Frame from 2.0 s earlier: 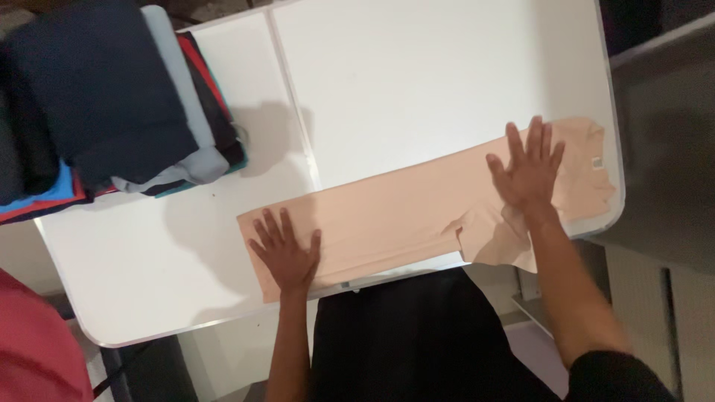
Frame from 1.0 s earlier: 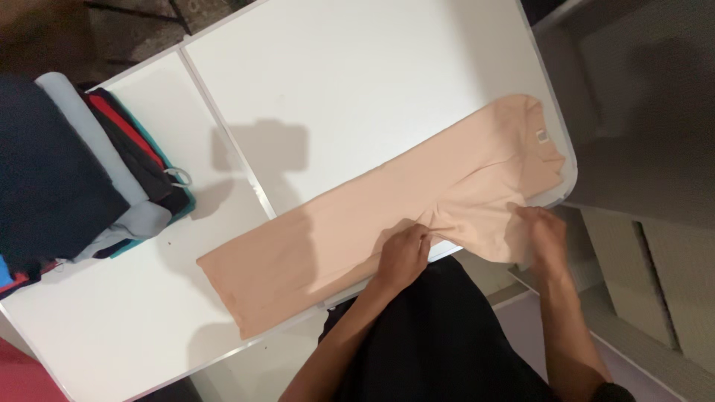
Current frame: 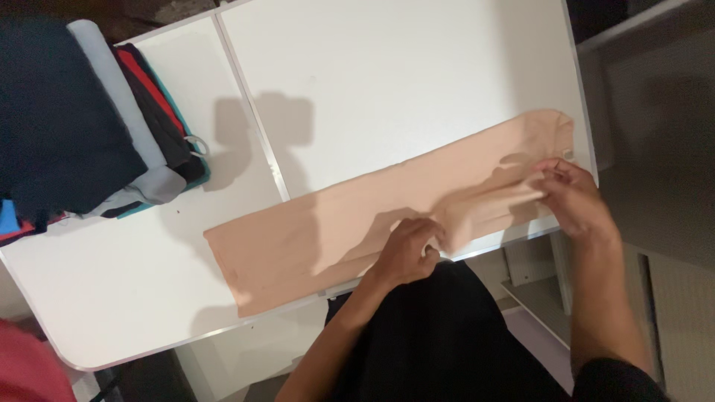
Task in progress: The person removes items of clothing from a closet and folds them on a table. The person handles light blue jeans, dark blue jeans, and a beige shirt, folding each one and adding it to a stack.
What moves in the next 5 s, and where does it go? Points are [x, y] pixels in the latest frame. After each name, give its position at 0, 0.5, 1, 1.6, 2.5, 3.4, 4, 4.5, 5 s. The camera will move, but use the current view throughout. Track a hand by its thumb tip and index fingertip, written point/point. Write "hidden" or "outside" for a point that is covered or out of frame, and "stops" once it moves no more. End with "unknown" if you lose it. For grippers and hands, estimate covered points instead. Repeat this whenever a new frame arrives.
beige shirt: [398, 205] [396, 199] [407, 192] [404, 198] [399, 204] [401, 198] [401, 198] [401, 198] [377, 176]
left hand: [430, 245]/[438, 238] [430, 226]/[428, 219] [439, 220]/[439, 212] [452, 235]/[455, 214] [432, 230]/[446, 212] [416, 227]/[395, 193] [309, 219]/[271, 200] [265, 207]/[226, 199] [258, 211]/[250, 210]
right hand: [533, 181]/[531, 173] [523, 197]/[523, 181] [558, 173]/[562, 162] [522, 193]/[545, 180] [532, 200]/[537, 189] [434, 182]/[443, 151] [496, 161]/[526, 133] [379, 180]/[400, 137] [319, 202]/[329, 161]

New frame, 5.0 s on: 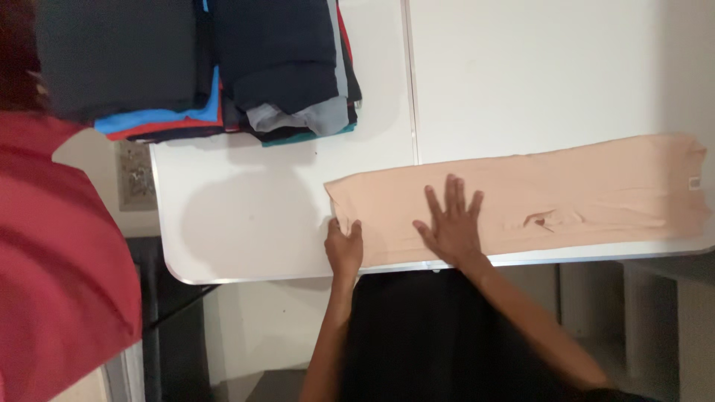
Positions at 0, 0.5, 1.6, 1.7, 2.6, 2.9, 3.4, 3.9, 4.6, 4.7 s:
beige shirt: [520, 204] [407, 202] [458, 214] [463, 217] [517, 224] [511, 222] [517, 216] [499, 215] stops
left hand: [357, 223]/[344, 221] [289, 233]/[276, 217] [352, 236]/[348, 224] [349, 236]/[336, 223] [432, 245]/[424, 232] [466, 233]/[456, 229] [449, 208]/[441, 190] [447, 200]/[446, 193] [445, 199]/[425, 194] [431, 206]/[411, 202]
right hand: [415, 222]/[429, 185] [327, 237]/[332, 203] [392, 253]/[404, 227] [399, 252]/[406, 223] [464, 237]/[442, 230] [483, 243]/[469, 237] [478, 262]/[483, 267] [485, 261]/[484, 259] [500, 254]/[506, 249] [493, 255]/[495, 247]

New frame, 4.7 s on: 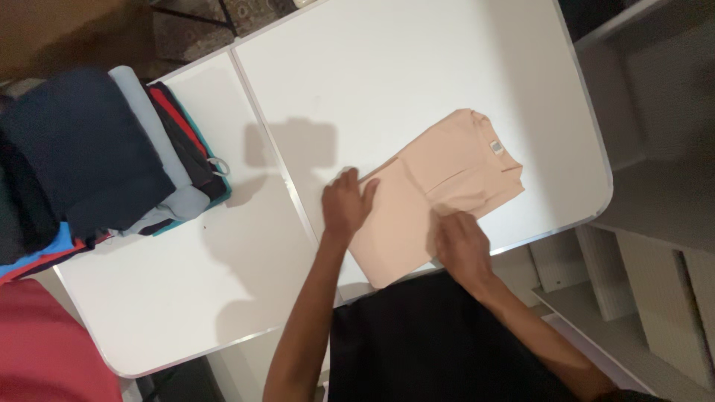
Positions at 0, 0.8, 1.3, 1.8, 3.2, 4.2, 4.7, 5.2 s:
beige shirt: [425, 192] [395, 175] [422, 165] [419, 167] [432, 137] [434, 129] [428, 162] [417, 180]
left hand: [374, 181]/[356, 176] [326, 218]/[327, 216] [381, 185]/[367, 152] [378, 165]/[369, 157] [403, 105]/[404, 98] [385, 107]/[361, 100] [382, 170]/[379, 179] [367, 166]/[365, 174]
right hand: [435, 231]/[438, 223] [408, 236]/[400, 213] [474, 174]/[452, 170] [436, 195]/[462, 167] [479, 100]/[479, 103] [484, 124]/[494, 117] [474, 180]/[484, 172] [455, 166]/[480, 155]

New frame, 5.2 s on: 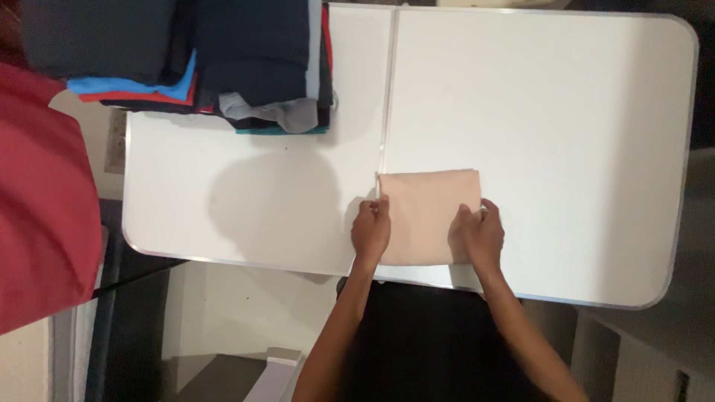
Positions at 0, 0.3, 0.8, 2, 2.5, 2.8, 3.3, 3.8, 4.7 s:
beige shirt: [429, 217] [427, 210] [412, 207] [331, 207] [326, 199] [326, 199] [326, 199] [326, 199] [238, 201]
left hand: [385, 200]/[379, 207] [394, 204]/[388, 204] [376, 203]/[363, 188] [290, 201]/[286, 193] [343, 192]/[328, 167] [337, 191]/[313, 168] [319, 217]/[295, 196] [304, 217]/[294, 197] [234, 209]/[246, 204]
right hand: [464, 208]/[485, 201] [463, 201]/[470, 198] [455, 205]/[471, 192] [373, 209]/[392, 197] [345, 193]/[352, 168] [349, 192]/[368, 163] [350, 189]/[372, 163] [359, 253]/[362, 254] [254, 214]/[283, 204]

